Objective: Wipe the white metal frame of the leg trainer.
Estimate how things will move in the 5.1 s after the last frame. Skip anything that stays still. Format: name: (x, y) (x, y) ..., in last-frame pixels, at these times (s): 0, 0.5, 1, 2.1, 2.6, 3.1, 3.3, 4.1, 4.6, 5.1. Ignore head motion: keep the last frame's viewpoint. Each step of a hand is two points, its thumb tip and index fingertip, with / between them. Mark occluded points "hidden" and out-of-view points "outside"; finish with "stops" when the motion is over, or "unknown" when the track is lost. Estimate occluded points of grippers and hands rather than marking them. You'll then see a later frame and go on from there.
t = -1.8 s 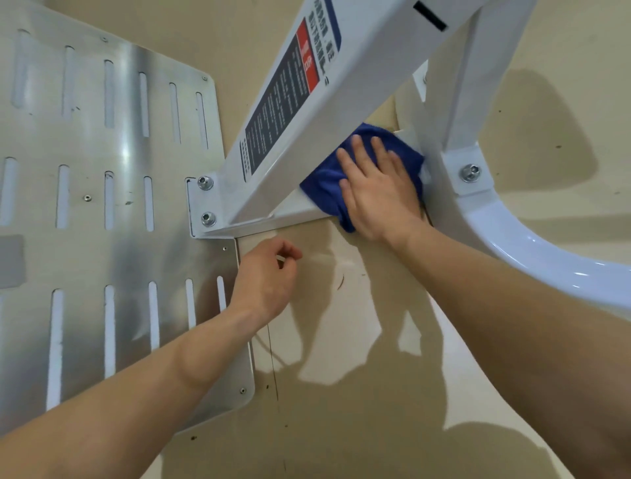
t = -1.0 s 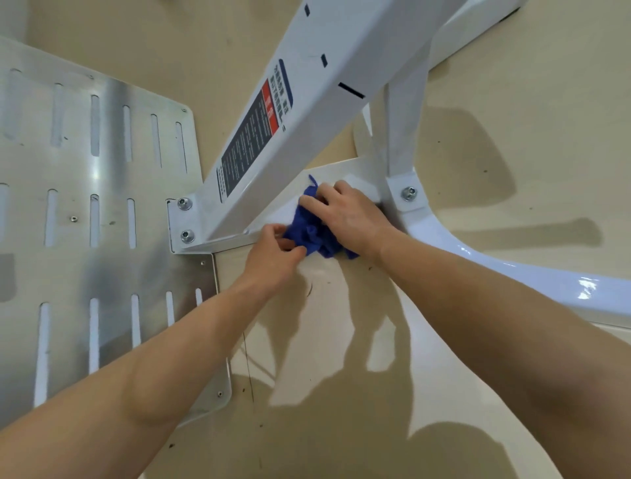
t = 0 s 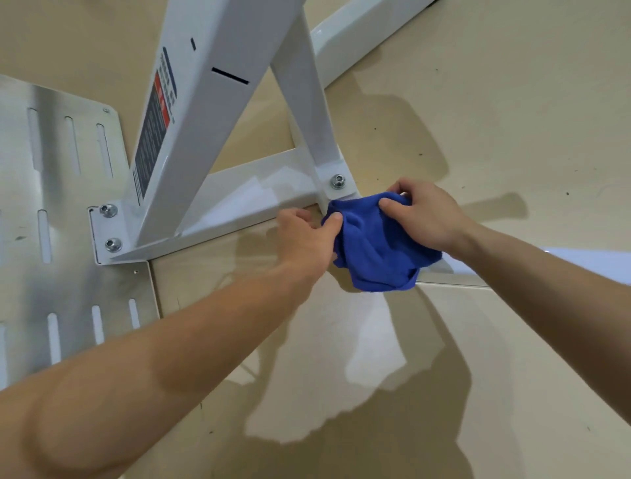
blue cleaning cloth: (380, 244) (365, 242) (347, 232) (273, 246) (248, 208) (357, 229) (362, 220) (357, 214) (362, 216) (337, 179)
left hand: (338, 210)/(316, 216) (350, 222)/(340, 199) (299, 229)/(299, 230) (136, 248)/(151, 233) (237, 169)/(258, 191) (347, 218)/(362, 211) (328, 196)/(342, 183) (338, 208)/(333, 200) (338, 213)/(348, 226) (318, 171)/(329, 193)
right hand: (385, 201)/(384, 206) (368, 219)/(364, 217) (384, 203)/(391, 207) (379, 135)/(381, 141) (248, 240)/(249, 263) (414, 260)/(384, 189) (403, 254)/(383, 241) (361, 197)/(356, 216) (384, 204)/(392, 228) (342, 149)/(340, 184)

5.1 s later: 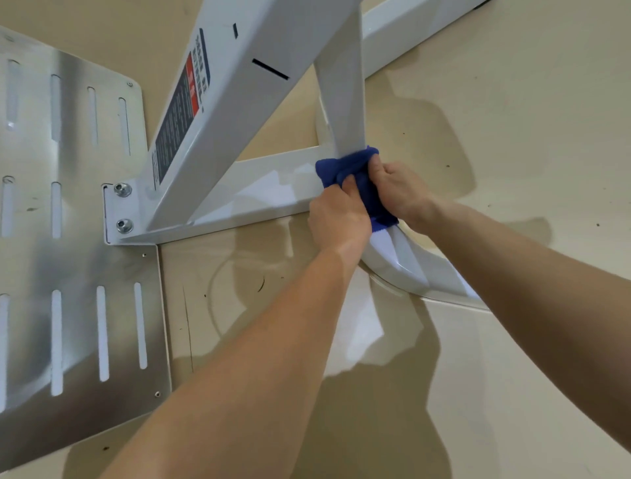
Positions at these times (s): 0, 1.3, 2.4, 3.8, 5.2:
blue cleaning cloth: (361, 185) (376, 228) (438, 274) (462, 284) outside
left hand: (343, 174)/(350, 198) (359, 222)/(359, 226) (431, 252)/(418, 255) (458, 258)/(441, 267) outside/(607, 296)
right hand: (370, 154)/(364, 190) (387, 213)/(398, 237) (444, 298)/(443, 294) (468, 276)/(473, 305) outside

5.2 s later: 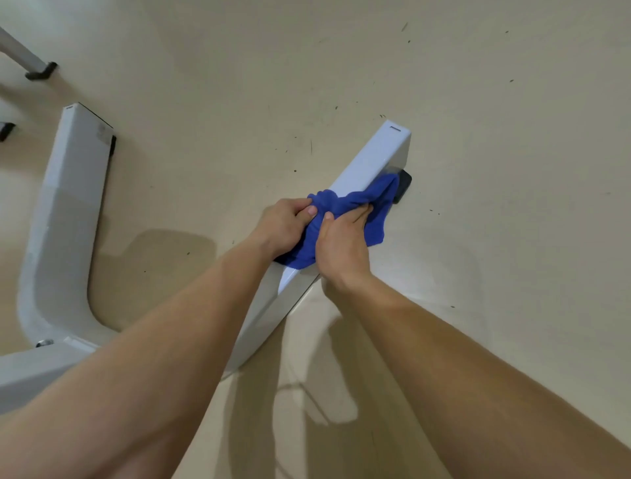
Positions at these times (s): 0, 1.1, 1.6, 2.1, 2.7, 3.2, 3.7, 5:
blue cleaning cloth: (333, 210) (345, 204) (298, 258) (376, 156) (338, 188) (286, 249) (375, 153) (216, 365)
left hand: (310, 208)/(307, 226) (321, 199)/(318, 218) (276, 245)/(276, 262) (358, 148)/(358, 164) (309, 204)/(308, 225) (259, 258)/(263, 277) (358, 140)/(356, 161) (209, 369)/(198, 358)
right hand: (343, 220)/(355, 209) (339, 202)/(373, 196) (292, 249)/(334, 247) (384, 155)/(405, 155) (317, 198)/(327, 190) (264, 251)/(287, 251) (368, 128)/(376, 135) (219, 364)/(201, 297)

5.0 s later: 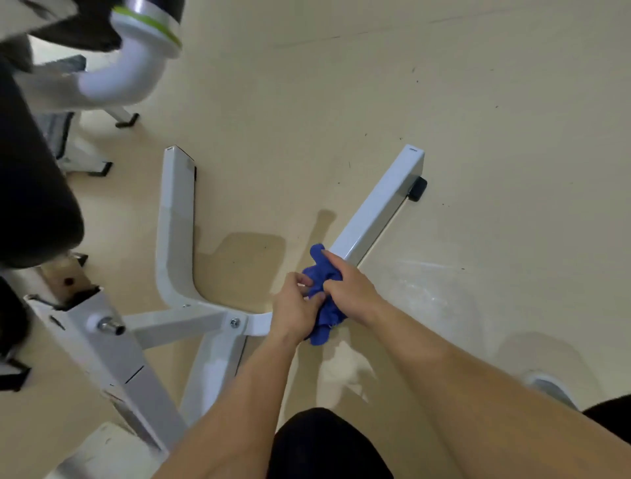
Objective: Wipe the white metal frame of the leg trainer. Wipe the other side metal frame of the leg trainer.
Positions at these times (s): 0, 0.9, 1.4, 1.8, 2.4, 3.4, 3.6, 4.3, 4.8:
blue cleaning cloth: (324, 291) (336, 290) hidden hidden hidden outside outside outside outside
left hand: (318, 296)/(313, 289) (261, 350)/(272, 364) unknown
right hand: (330, 287)/(314, 254) (334, 258)/(308, 271) unknown

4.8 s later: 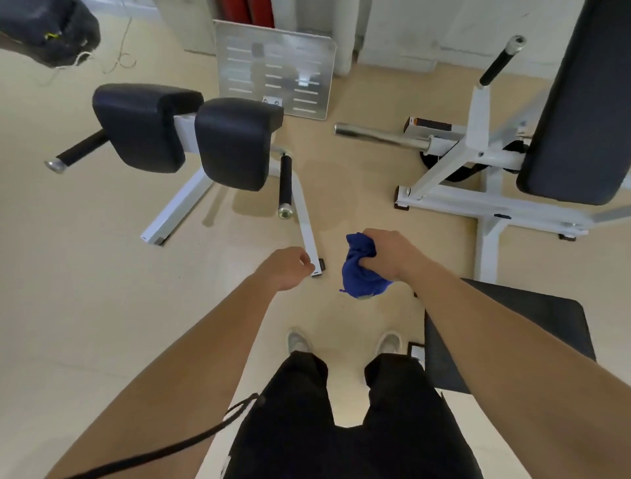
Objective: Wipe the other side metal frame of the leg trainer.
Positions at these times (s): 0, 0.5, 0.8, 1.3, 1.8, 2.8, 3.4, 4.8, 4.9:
blue cleaning cloth: (362, 268) (354, 258) (339, 266) (316, 263) (314, 265) (311, 252) (307, 235) (305, 229) (303, 220)
left hand: (312, 264)/(307, 263) (348, 264)/(343, 259) (328, 268)/(325, 266) (305, 260)/(304, 257) (307, 254)/(301, 256) (305, 243)/(308, 244) (303, 230)/(304, 230) (301, 221)/(304, 223) (299, 213)/(302, 215)
right hand: (366, 260)/(363, 254) (351, 255)/(353, 250) (339, 263)/(344, 260) (320, 258)/(329, 257) (310, 260)/(319, 255) (312, 244)/(311, 240) (308, 231)/(306, 227) (306, 222)/(303, 220) (304, 213)/(302, 212)

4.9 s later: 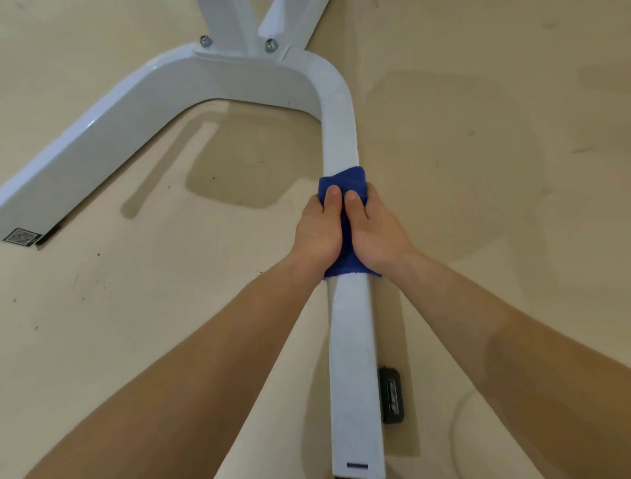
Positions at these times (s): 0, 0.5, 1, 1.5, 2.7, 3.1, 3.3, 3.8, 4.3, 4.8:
blue cleaning cloth: (345, 217) (340, 138) (344, 215) (350, 293) (324, 89) (311, 81) (311, 84) (344, 140) (337, 116) (311, 83)
left hand: (331, 186)/(345, 200) (330, 101)/(344, 124) (331, 188)/(339, 210) (331, 250)/(338, 277) (303, 63)/(317, 86) unknown
right hand: (351, 190)/(345, 191) (342, 104)/(340, 132) (353, 193)/(355, 208) (355, 261)/(361, 269) (316, 57)/(310, 80) (296, 45)/(296, 69) (305, 49)/(303, 72) (349, 112)/(344, 135) (337, 81)/(331, 95) (295, 49)/(297, 72)

